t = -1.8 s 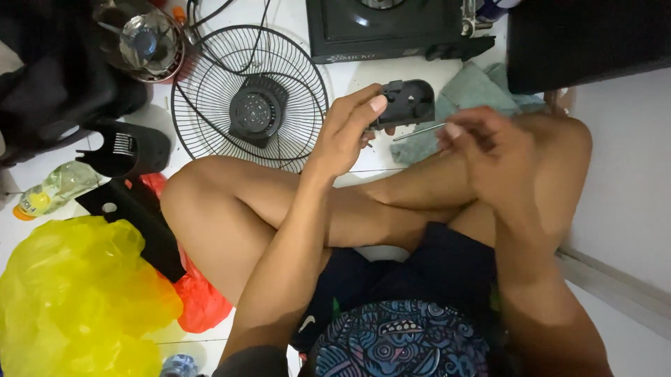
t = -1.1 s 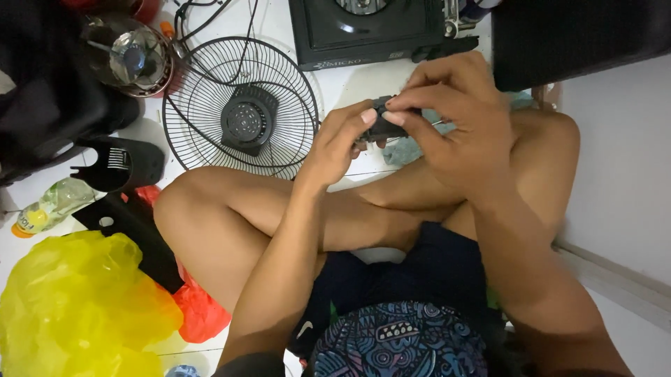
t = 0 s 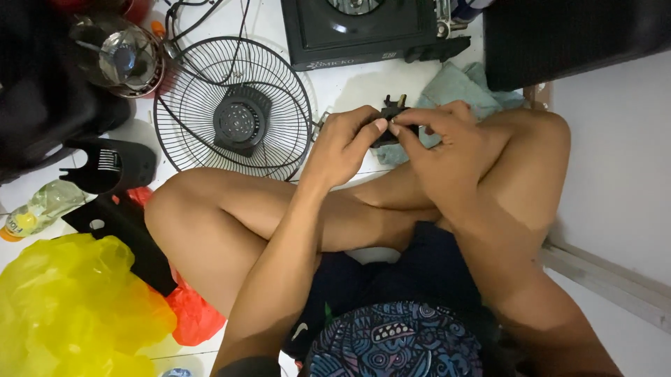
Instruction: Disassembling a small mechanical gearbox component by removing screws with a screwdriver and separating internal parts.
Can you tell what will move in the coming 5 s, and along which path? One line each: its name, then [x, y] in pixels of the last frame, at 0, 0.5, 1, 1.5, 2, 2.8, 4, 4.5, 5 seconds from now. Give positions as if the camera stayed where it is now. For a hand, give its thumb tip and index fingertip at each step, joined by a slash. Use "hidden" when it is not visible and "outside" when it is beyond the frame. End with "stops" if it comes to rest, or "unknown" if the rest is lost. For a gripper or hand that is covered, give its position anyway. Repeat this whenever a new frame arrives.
black plastic gearbox cover: [394, 129] [394, 129] [397, 132] [396, 128] [394, 124] [402, 130] [419, 88] [419, 87] [413, 86]
cream plastic gear with link arm: hidden hidden hidden hidden hidden hidden hidden [351, 112] [367, 113]
left hand: [379, 118]/[381, 139] [379, 118]/[378, 145] [379, 120]/[380, 144] [381, 130]/[378, 140] [380, 125]/[376, 138] [379, 130]/[376, 142] [355, 106]/[366, 101] [334, 94]/[373, 89] [357, 108]/[378, 70]
right hand: [397, 122]/[398, 115] [406, 118]/[406, 105] [407, 124]/[414, 115] [394, 131]/[394, 124] [401, 119]/[388, 121] [422, 116]/[417, 109] [413, 101]/[422, 78] [424, 90]/[435, 69] [380, 116]/[378, 104]

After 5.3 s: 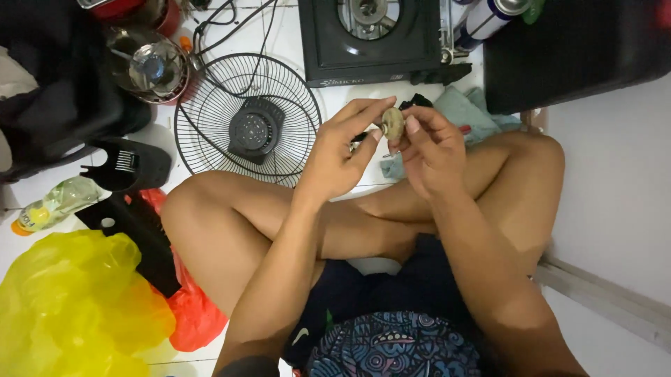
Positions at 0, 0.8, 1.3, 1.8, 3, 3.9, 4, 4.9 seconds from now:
black gearbox housing: [360, 136] [359, 128] [350, 113] [366, 131] [362, 128] [368, 124] [377, 133] [355, 138]
cream plastic gear with link arm: [392, 124] [395, 140] [383, 132] [397, 101] [398, 117] [401, 131] [411, 117] [408, 99]
left hand: [376, 136]/[393, 100] [362, 141]/[369, 114] [356, 124]/[355, 94] [372, 144]/[374, 114] [366, 140]/[366, 109] [374, 136]/[374, 104] [382, 145]/[385, 115] [335, 130]/[364, 129]
right hand: [413, 121]/[405, 114] [409, 144]/[414, 136] [402, 132]/[402, 128] [414, 90]/[412, 93] [417, 113]/[417, 112] [424, 130]/[424, 128] [435, 103]/[434, 108] [424, 99]/[426, 94]

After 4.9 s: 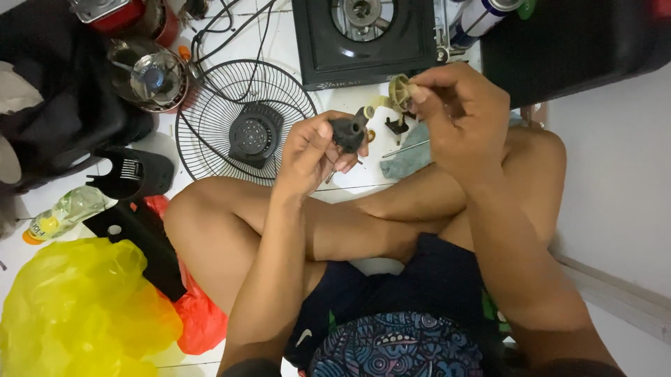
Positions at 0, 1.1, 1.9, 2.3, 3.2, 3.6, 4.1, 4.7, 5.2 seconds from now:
black gearbox housing: [348, 133] [350, 122] [356, 125] [356, 134] [360, 131] [343, 112] [357, 124] [346, 114] [328, 112]
cream plastic gear with link arm: [398, 92] [405, 87] [367, 103] [393, 78] [359, 121] [357, 120] [349, 103] [391, 71] [353, 47]
left hand: [328, 126]/[357, 125] [333, 107]/[362, 110] [343, 106]/[364, 119] [342, 114]/[366, 121] [350, 110]/[371, 107] [327, 102]/[350, 97] [346, 111]/[363, 90] [328, 100]/[354, 102] [308, 104]/[335, 98]
right hand: [415, 92]/[416, 87] [415, 83]/[417, 77] [386, 103]/[381, 89] [405, 74]/[403, 66] [376, 112]/[371, 104] [365, 123]/[368, 116] [362, 99]/[353, 90] [408, 74]/[405, 67] [442, 87]/[445, 94]

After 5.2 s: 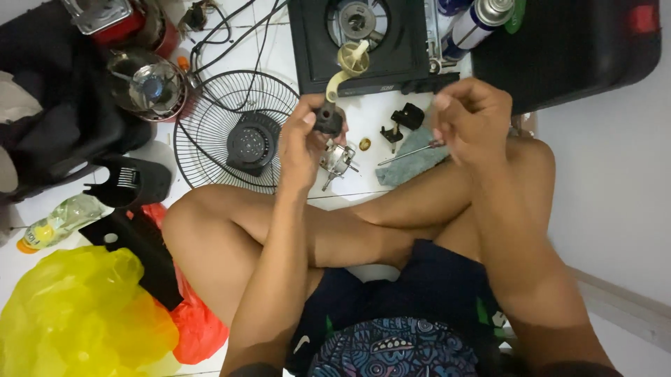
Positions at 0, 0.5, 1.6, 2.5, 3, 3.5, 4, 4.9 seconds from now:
black gearbox housing: [328, 120] [345, 131] [332, 131] [343, 149] [343, 148] [339, 152] [338, 150] [332, 138]
cream plastic gear with link arm: [352, 60] [387, 105] [365, 87] [382, 121] [384, 122] [386, 133] [371, 137] [371, 112]
red-handled screwdriver: [424, 148] [428, 149] [468, 162] [413, 210] [418, 212] [423, 209] [414, 187] [423, 176]
left hand: [310, 112]/[334, 107] [336, 124]/[352, 127] [352, 132]/[358, 118] [360, 152]/[368, 144] [360, 152]/[369, 142] [364, 155]/[369, 151] [356, 153]/[362, 150] [352, 128]/[358, 125]
right hand: [436, 97]/[439, 103] [456, 141]/[454, 135] [506, 191]/[486, 175] [433, 230]/[417, 240] [438, 231]/[419, 240] [445, 206]/[435, 235] [433, 199]/[442, 205] [447, 163]/[425, 189]

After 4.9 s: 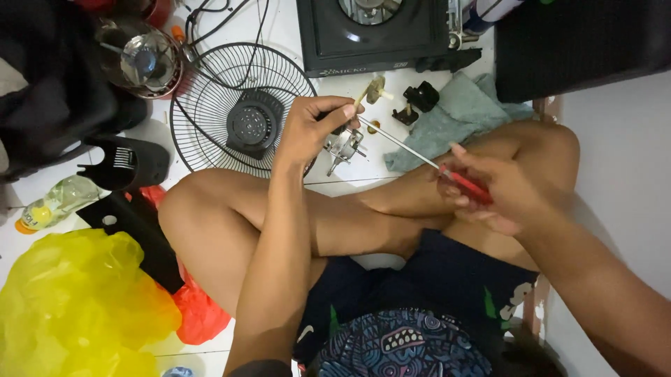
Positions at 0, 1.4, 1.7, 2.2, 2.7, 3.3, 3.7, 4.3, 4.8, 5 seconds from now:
cream plastic gear with link arm: [374, 90] [368, 102] [367, 104] [372, 102] [368, 98] [372, 97] [370, 96] [370, 92] stops
red-handled screwdriver: [430, 163] [430, 144] [428, 149] [436, 136] stops
left hand: [353, 109]/[359, 105] [356, 113]/[361, 117] [356, 114]/[359, 119] [355, 112]/[360, 114] [354, 109]/[360, 110] [354, 109]/[361, 110] [355, 109]/[361, 111] [354, 108]/[359, 104] stops
right hand: [458, 149]/[431, 177] [442, 149]/[454, 144] [445, 146]/[454, 177] [462, 131]/[457, 131] [457, 134]/[469, 130] [459, 138]/[476, 122] [451, 143]/[472, 135] [456, 141]/[472, 125] [463, 138]/[482, 143] [458, 143]/[479, 127]

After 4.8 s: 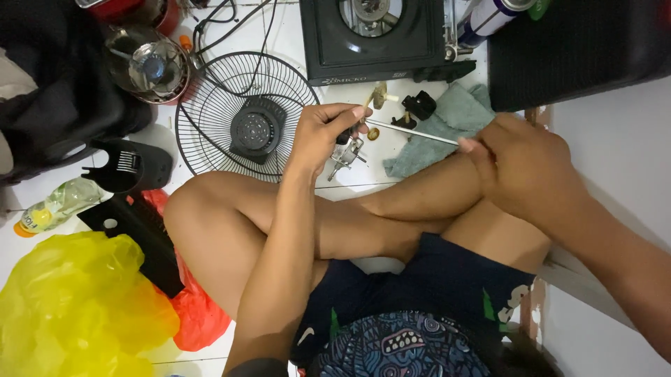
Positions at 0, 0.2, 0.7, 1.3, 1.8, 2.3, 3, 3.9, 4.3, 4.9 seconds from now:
cream plastic gear with link arm: [379, 96] [377, 95] [372, 98] [374, 93] [375, 78] [365, 84] [383, 104] [383, 105] [382, 99] [378, 90]
red-handled screwdriver: [442, 139] [443, 138] [442, 137] [444, 137] [450, 133] [449, 131] [459, 129] stops
left hand: [361, 113]/[367, 111] [358, 114]/[365, 113] [359, 116]/[364, 109] [356, 111]/[363, 111] [363, 116]/[369, 106] [362, 113]/[366, 110] [373, 121]/[376, 124] [373, 122]/[375, 122] [372, 121]/[375, 118] [370, 117]/[375, 114]
right hand: [467, 144]/[485, 149] [462, 149]/[482, 133] [465, 149]/[479, 133] [466, 146]/[475, 139] [477, 145]/[485, 129] [474, 142]/[484, 129] [486, 137]/[489, 118] [489, 126]/[492, 114] [488, 140]/[494, 125] [486, 134]/[494, 115]

